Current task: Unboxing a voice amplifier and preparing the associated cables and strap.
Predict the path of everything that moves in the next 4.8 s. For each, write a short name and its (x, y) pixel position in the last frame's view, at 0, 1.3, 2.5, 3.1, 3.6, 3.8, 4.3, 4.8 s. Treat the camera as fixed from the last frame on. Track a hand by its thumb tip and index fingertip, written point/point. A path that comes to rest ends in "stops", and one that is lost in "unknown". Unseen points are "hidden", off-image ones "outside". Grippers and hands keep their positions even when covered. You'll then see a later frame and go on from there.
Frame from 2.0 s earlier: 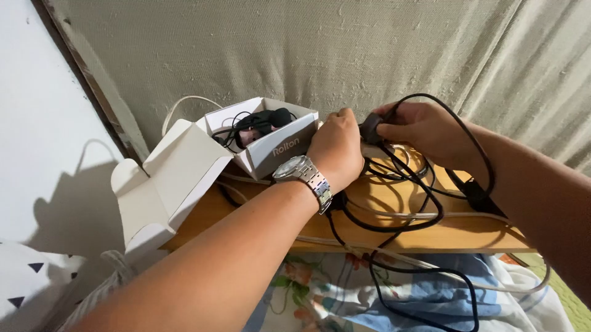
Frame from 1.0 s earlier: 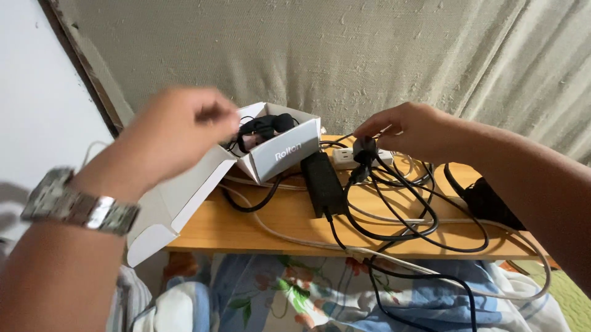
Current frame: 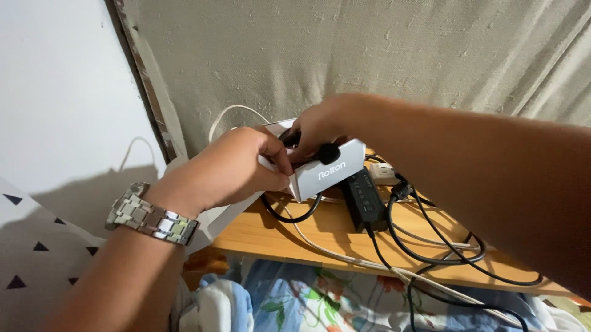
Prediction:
pink voice amplifier: (291, 144) (384, 86) (389, 56) (366, 74) (410, 125) (412, 124) (403, 48) (420, 53)
black strap with buckle: (290, 137) (390, 87) (405, 78) (395, 89) (421, 141) (448, 116) (502, 108) (468, 209)
grey and white Rolton box: (316, 164) (348, 155) stops
left hand: (294, 185)/(286, 181) (324, 103)/(333, 68) (383, 51)/(384, 69) (366, 41)/(354, 75) (372, 40)/(418, 130) (406, 63)/(419, 110) (350, 58)/(377, 64) (452, 95)/(384, 15)
right hand: (287, 165)/(294, 154) (431, 70)/(409, 79) (448, 99)/(415, 118) (434, 113)/(403, 135) (419, 103)/(404, 111) (473, 67)/(441, 83) (561, 78)/(554, 87) (479, 65)/(409, 58)

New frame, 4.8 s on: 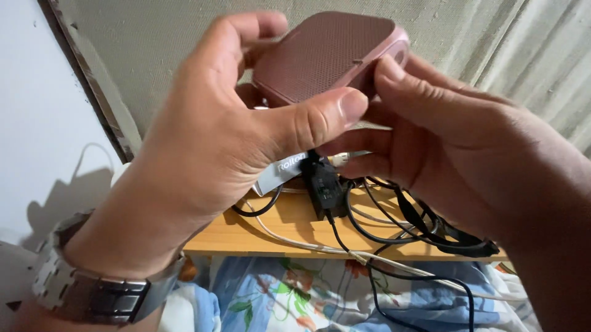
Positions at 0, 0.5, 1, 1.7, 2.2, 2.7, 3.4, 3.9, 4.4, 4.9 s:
pink voice amplifier: (328, 60) (334, 62) (376, 61) (388, 73) (387, 88) (402, 78) (333, 108) (334, 106) (321, 81) (319, 63)
left hand: (361, 104)/(299, 17) (349, 111)/(316, 10) (330, 101)/(330, 44) (323, 86)/(316, 50) (335, 97)/(344, 103) (343, 89)/(342, 109) (312, 123)/(308, 116) (314, 124)/(311, 123) (294, 112)/(305, 121) (277, 88)/(289, 88)
right hand: (396, 66)/(335, 59) (420, 57)/(355, 61) (395, 93)/(375, 31) (408, 99)/(382, 46) (417, 120)/(406, 78) (430, 108)/(415, 72) (347, 104)/(334, 121) (351, 97)/(336, 114) (339, 65)/(331, 86) (333, 59)/(320, 80)

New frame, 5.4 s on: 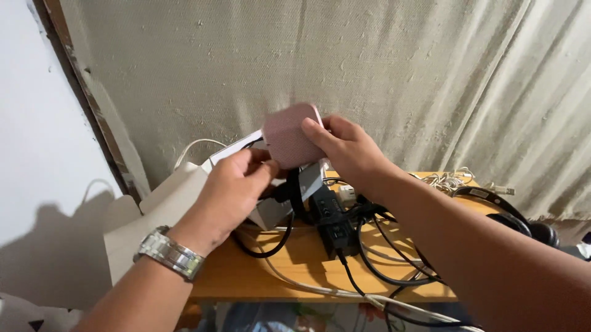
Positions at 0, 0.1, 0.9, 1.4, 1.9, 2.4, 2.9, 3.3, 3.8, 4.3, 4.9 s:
pink voice amplifier: (294, 136) (298, 139) (295, 123) (311, 116) (316, 113) (302, 118) (315, 105) (299, 154) (341, 123) (333, 125) (329, 153)
black strap with buckle: (369, 212) (369, 212) (369, 212) (369, 212) (369, 212) (369, 212) (369, 212) (346, 296) (358, 299) (355, 298) (348, 307)
grey and white Rolton box: (268, 184) (268, 185) (283, 228) stops
left hand: (272, 161)/(284, 159) (278, 167)/(286, 169) (272, 144)/(265, 140) (310, 134)/(288, 122) (327, 127)/(284, 110) (323, 143)/(265, 74) (342, 158)/(274, 73) (307, 146)/(299, 125) (311, 139)/(306, 138) (277, 129)/(296, 150) (319, 159)/(309, 163)
right hand: (310, 122)/(307, 134) (312, 123)/(310, 139) (314, 137)/(304, 137) (337, 104)/(301, 120) (376, 104)/(334, 121) (357, 116)/(317, 74) (376, 86)/(340, 76) (333, 124)/(315, 110) (384, 102)/(375, 97) (395, 104)/(350, 106) (344, 140)/(351, 100)

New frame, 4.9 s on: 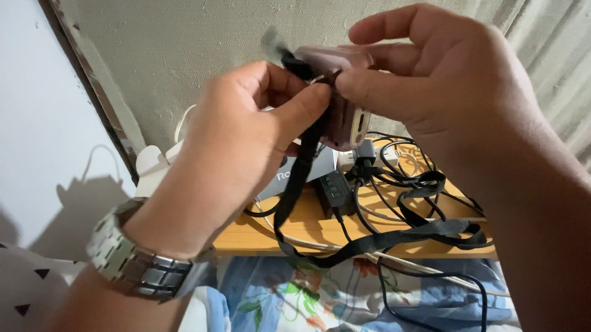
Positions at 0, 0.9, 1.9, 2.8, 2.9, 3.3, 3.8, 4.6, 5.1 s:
pink voice amplifier: (337, 94) (357, 55) (364, 63) (381, 51) (381, 50) (315, 90) (274, 93) (62, 60) (123, 51)
black strap with buckle: (351, 249) (366, 248) (335, 252) (337, 249) (356, 209) (407, 189) (452, 192) (377, 36) hidden
left hand: (327, 98)/(316, 107) (266, 53)/(315, 68) (276, 47)/(286, 14) (339, 105)/(322, 85) (325, 102)/(311, 86) (305, 87)/(318, 100) (264, 59)/(295, 82) (12, 46)/(76, 56) unknown
right hand: (354, 77)/(362, 37) (374, 117)/(375, 31) (415, 76)/(341, 90) (412, 62)/(371, 65) (426, 51)/(373, 68) (391, 53)/(352, 113) (387, 107)/(374, 117) (565, 40)/(546, 47) unknown

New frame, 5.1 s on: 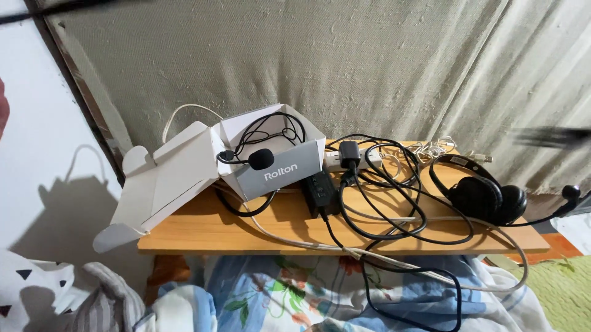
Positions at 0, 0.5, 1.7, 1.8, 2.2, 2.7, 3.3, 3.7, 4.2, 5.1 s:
pink voice amplifier: (118, 51) (223, 39) (280, 84) (289, 94) (317, 119) (354, 164) (342, 122) (327, 114) (335, 115) (334, 101)
black strap with buckle: hidden hidden (383, 224) (383, 224) (383, 224) (437, 160) (381, 216) stops

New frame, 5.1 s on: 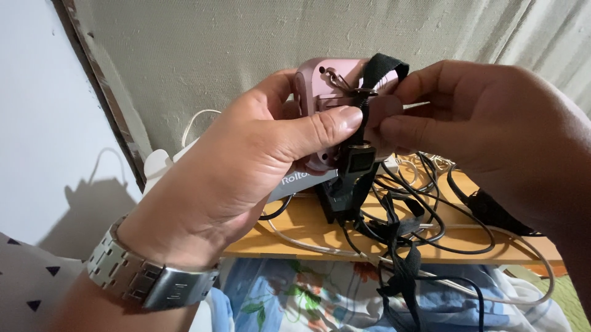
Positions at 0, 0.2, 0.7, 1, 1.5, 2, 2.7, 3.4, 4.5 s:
pink voice amplifier: (346, 109) (344, 102) (345, 141) (389, 183) (386, 136) (318, 108) (276, 91) (215, 66) (336, 159)
black strap with buckle: (395, 226) (396, 225) (396, 225) (402, 262) (404, 221) (372, 212) (340, 196) (360, 185) (430, 47)
left hand: (347, 115)/(357, 91) (338, 101)/(356, 95) (317, 74)/(359, 118) (362, 109)/(359, 178) (327, 86)/(376, 118) (280, 82)/(327, 95) (238, 63)/(275, 70) (163, 31)/(190, 37) (322, 126)/(323, 134)
right hand: (394, 130)/(389, 110) (392, 128)/(404, 123) (399, 104)/(393, 95) (411, 71)/(396, 88) (420, 134)/(414, 129) (352, 168)/(326, 211) (348, 202)/(342, 215) (368, 189)/(363, 203) (433, 65)/(444, 71)

